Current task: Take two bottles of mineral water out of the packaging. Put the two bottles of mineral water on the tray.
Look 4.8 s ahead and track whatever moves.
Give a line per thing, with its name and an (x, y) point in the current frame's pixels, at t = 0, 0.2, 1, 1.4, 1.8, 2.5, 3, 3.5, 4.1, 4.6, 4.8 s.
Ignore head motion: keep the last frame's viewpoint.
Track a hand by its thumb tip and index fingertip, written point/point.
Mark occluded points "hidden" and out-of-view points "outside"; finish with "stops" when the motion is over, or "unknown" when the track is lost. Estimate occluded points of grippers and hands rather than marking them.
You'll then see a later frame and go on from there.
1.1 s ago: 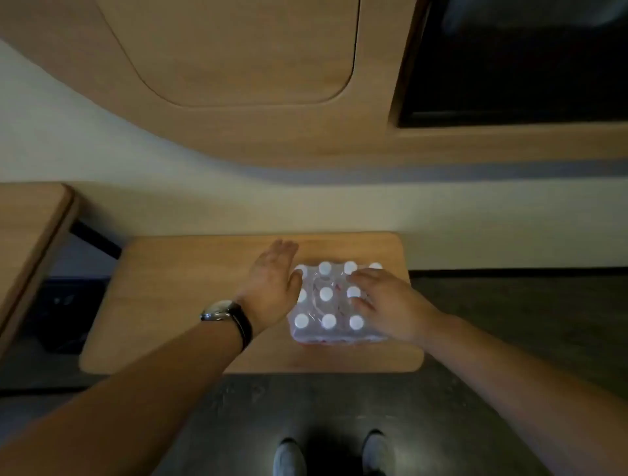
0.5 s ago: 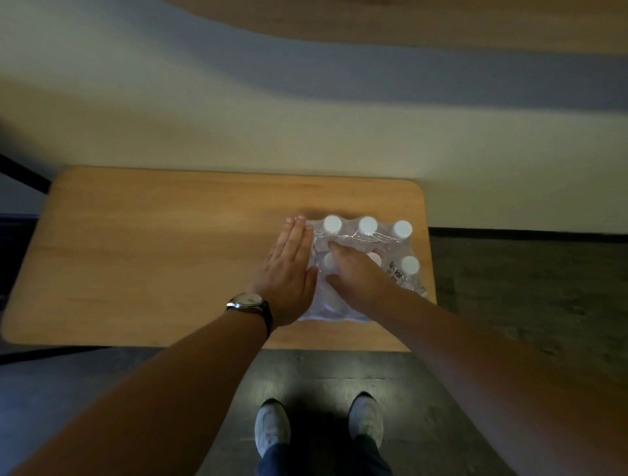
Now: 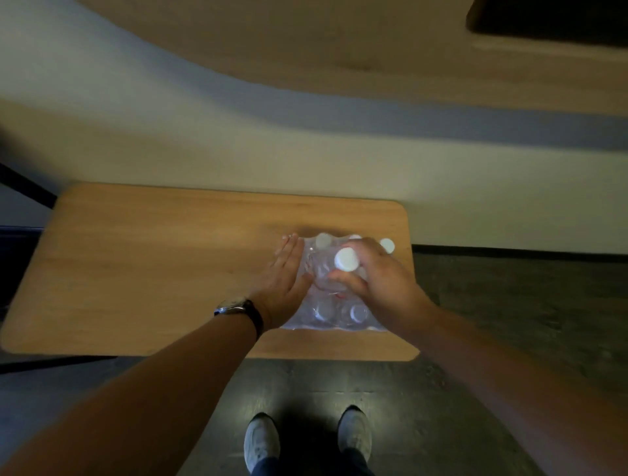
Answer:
red-label water bottle: (335, 272) (345, 257) (299, 289) (271, 299) outside hidden hidden hidden hidden outside outside
red-label water bottle: (356, 281) (356, 280) (354, 280) (381, 248) (216, 361) hidden hidden hidden outside outside outside
left hand: (309, 269)/(298, 239) (373, 283)/(342, 224) (325, 300)/(303, 274) (305, 304)/(274, 274) (99, 473)/(23, 432) unknown
right hand: (331, 271)/(336, 250) (349, 207)/(356, 197) (351, 285)/(358, 265) (397, 185)/(399, 156) (79, 267)/(139, 274) unknown

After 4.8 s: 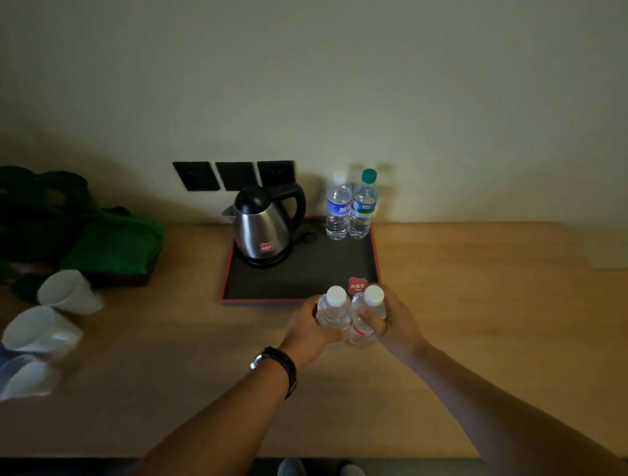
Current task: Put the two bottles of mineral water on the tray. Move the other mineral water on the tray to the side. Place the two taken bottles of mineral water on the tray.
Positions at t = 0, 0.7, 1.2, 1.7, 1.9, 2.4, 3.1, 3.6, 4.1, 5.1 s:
red-label water bottle: (334, 313) (336, 318) (336, 318) (336, 318) (336, 318) (336, 318) (336, 318) (336, 318) (338, 316) (338, 214)
red-label water bottle: (366, 315) (369, 315) (372, 315) (372, 315) (372, 315) (372, 315) (372, 315) (372, 315) (369, 315) (363, 212)
blue-label bottle with white cap: (339, 207) (339, 207) (339, 205) (341, 208) (364, 196) (520, 266) (553, 299) (553, 299) (553, 299) hidden
water bottle with green cap: (363, 205) (363, 205) (363, 205) (365, 206) (389, 201) (547, 284) (586, 330) (586, 330) (586, 330) hidden
left hand: (349, 334)/(333, 301) (337, 340)/(331, 295) (345, 202)/(340, 184) (354, 184)/(347, 177) (382, 171)/(375, 162) (548, 252)/(546, 240) (564, 278)/(556, 257) (379, 267)/(377, 252) (343, 319)/(345, 292) (347, 195)/(343, 186)
right hand: (361, 309)/(362, 297) (360, 302)/(365, 278) (364, 201)/(370, 179) (366, 182)/(370, 176) (393, 173)/(403, 164) (570, 256)/(585, 254) (571, 279)/(591, 264) (381, 265)/(379, 259) (363, 320)/(360, 285) (358, 193)/(361, 185)

